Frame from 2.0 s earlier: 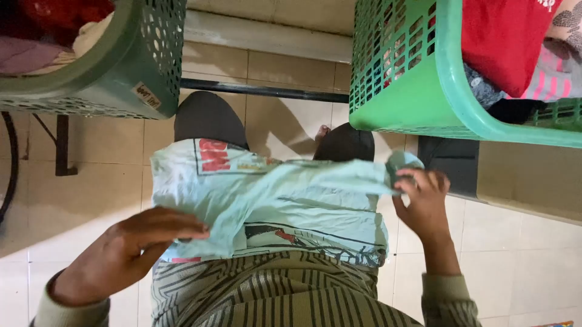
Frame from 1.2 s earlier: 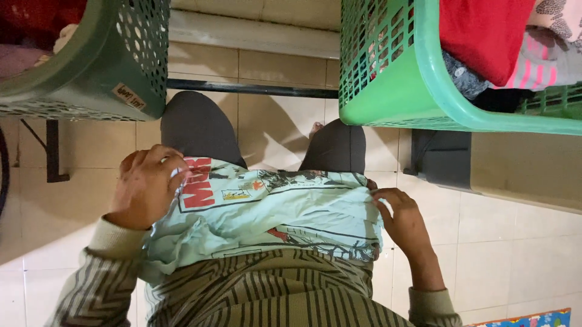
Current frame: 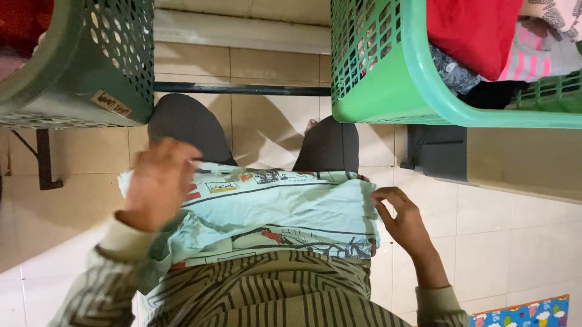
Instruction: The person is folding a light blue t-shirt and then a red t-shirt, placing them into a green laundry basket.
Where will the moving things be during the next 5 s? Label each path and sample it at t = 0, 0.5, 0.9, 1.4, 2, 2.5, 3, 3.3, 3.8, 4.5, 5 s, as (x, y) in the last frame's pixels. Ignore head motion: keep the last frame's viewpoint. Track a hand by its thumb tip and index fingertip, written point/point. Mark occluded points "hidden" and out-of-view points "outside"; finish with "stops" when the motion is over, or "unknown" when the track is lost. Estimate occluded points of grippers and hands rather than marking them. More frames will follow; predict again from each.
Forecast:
light blue printed t-shirt: (259, 213) (240, 196) (257, 192) (261, 209) (265, 180) (232, 187) (225, 169) (216, 166) (227, 182) (235, 186) (236, 186)
left hand: (191, 160)/(194, 148) (286, 199)/(289, 199) (280, 228)/(287, 231) (216, 164)/(217, 161) (159, 134)/(151, 137) (122, 146)/(126, 147) (131, 147)/(105, 134) (163, 225)/(172, 207) (118, 171)/(92, 147) (147, 175)/(133, 171) (230, 204)/(216, 166)
right hand: (376, 202)/(372, 197) (380, 200)/(380, 194) (394, 240)/(387, 225) (361, 182)/(362, 178) (396, 139)/(407, 140) (313, 151)/(307, 143) (200, 203)/(196, 177) (204, 218)/(201, 206) (226, 158)/(229, 133) (224, 164)/(220, 143) (211, 146)/(210, 141)

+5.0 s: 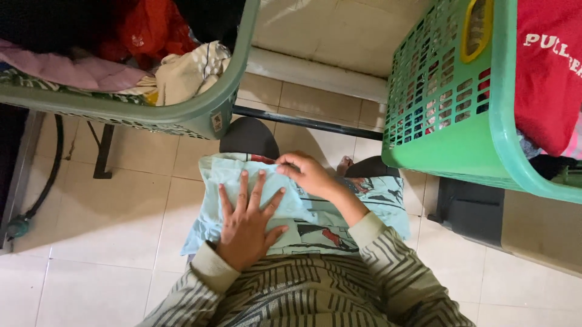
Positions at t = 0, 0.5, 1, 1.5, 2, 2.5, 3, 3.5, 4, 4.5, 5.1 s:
light blue printed t-shirt: (296, 209) (293, 207) (291, 220) (305, 209) (307, 210) (339, 211) (273, 199) (239, 201) (249, 202) (248, 205) (248, 192)
left hand: (289, 225)/(284, 188) (287, 226)/(285, 189) (233, 175)/(225, 156) (239, 167)/(227, 150) (238, 163)/(225, 145) (295, 203)/(286, 169) (167, 172)/(216, 160) (196, 202)/(197, 191) (194, 206)/(191, 189) (162, 252)/(187, 244) (294, 237)/(292, 202)
right hand: (278, 169)/(276, 164) (278, 173)/(277, 162) (272, 182)/(268, 160) (380, 202)/(385, 185) (412, 216)/(398, 210) (486, 229)/(478, 200) (288, 247)/(290, 188) (320, 239)/(306, 226) (315, 246)/(312, 233) (318, 260)/(308, 244) (311, 173)/(307, 170)

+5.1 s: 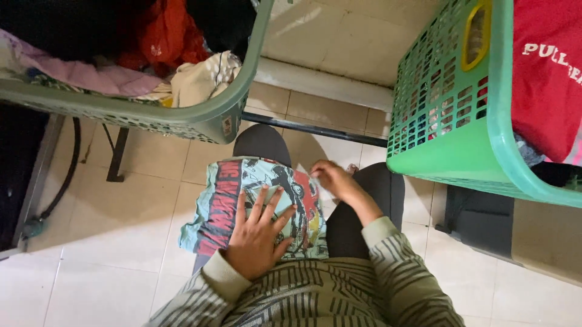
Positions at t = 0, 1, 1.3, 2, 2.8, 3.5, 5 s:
light blue printed t-shirt: (253, 195) (251, 205) (250, 208) (264, 221) (264, 211) (294, 177) (274, 199)
left hand: (297, 240)/(295, 205) (309, 242)/(299, 207) (307, 240)/(298, 203) (245, 218)/(229, 199) (191, 244)/(194, 246) (262, 170)/(276, 171) (309, 251)/(301, 215)
right hand: (315, 178)/(311, 176) (261, 205)/(242, 194) (248, 198)/(229, 187) (226, 196)/(240, 200) (304, 160)/(313, 149) (296, 269)/(275, 204) (282, 169)/(270, 155)

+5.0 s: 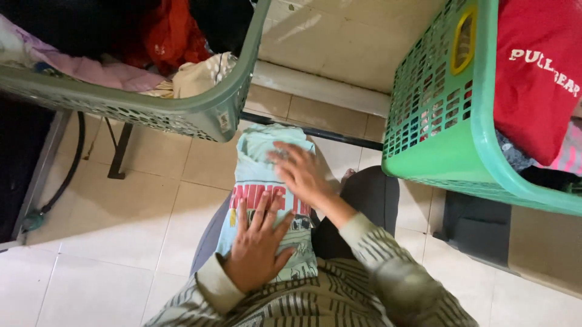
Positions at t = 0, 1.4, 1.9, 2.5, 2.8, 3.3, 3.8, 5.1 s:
light blue printed t-shirt: (268, 195) (271, 200) (268, 196) (271, 202) (271, 202) (270, 193) (266, 200) outside
left hand: (300, 247)/(295, 212) (238, 163)/(238, 162) (238, 189)/(227, 166) (228, 254)/(217, 220) (258, 231)/(245, 188) (273, 199)/(260, 164) (248, 178)/(237, 174) unknown
right hand: (278, 166)/(266, 153) (318, 139)/(320, 138) (309, 173)/(307, 177) (311, 265)/(304, 252) (311, 228)/(315, 212) (282, 192)/(280, 163) (290, 182)/(296, 186) unknown

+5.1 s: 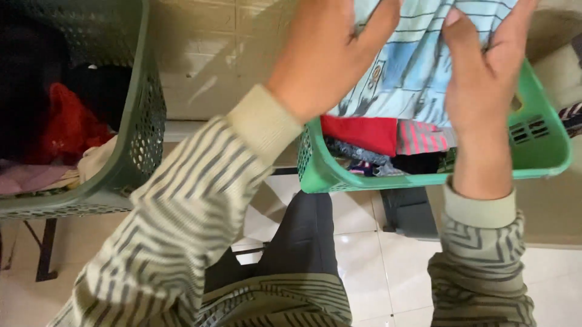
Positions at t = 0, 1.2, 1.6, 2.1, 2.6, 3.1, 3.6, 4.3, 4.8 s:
light blue printed t-shirt: (418, 59) (369, 85) stops
orange-red t-shirt: (65, 127) (65, 127) (65, 127) (44, 117) (60, 126) outside (105, 102) (157, 204) (224, 252)
right hand: (444, 20)/outside (149, 137)/(108, 62) (48, 146)/outside (75, 142)/(75, 139) (91, 122)/(93, 121) outside (76, 24)/(39, 6) (209, 176)/(208, 195) (247, 310)/(240, 247)

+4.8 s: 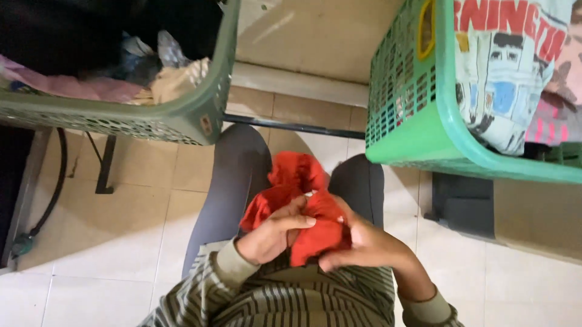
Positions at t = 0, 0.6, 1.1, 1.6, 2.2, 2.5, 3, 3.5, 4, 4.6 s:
orange-red t-shirt: (296, 204) (338, 218) (301, 218) (288, 235) (294, 225) (285, 213) (273, 201) (297, 200) (280, 202) (281, 206)
left hand: (317, 221)/(325, 198) (312, 239)/(307, 219) (215, 196)/(218, 184) (155, 244)/(168, 229) (292, 252)/(299, 235) (236, 192)/(251, 195) (302, 218)/(307, 184) (295, 218)/(292, 214) (311, 234)/(309, 202) (273, 194)/(284, 200)
right hand: (320, 271)/(314, 203) (368, 196)/(333, 190) (405, 208)/(380, 180) (440, 213)/(416, 177) (340, 270)/(326, 214) (357, 213)/(350, 197) (307, 226)/(307, 212) (391, 184)/(393, 176) (348, 205)/(339, 198) (328, 217)/(331, 206)

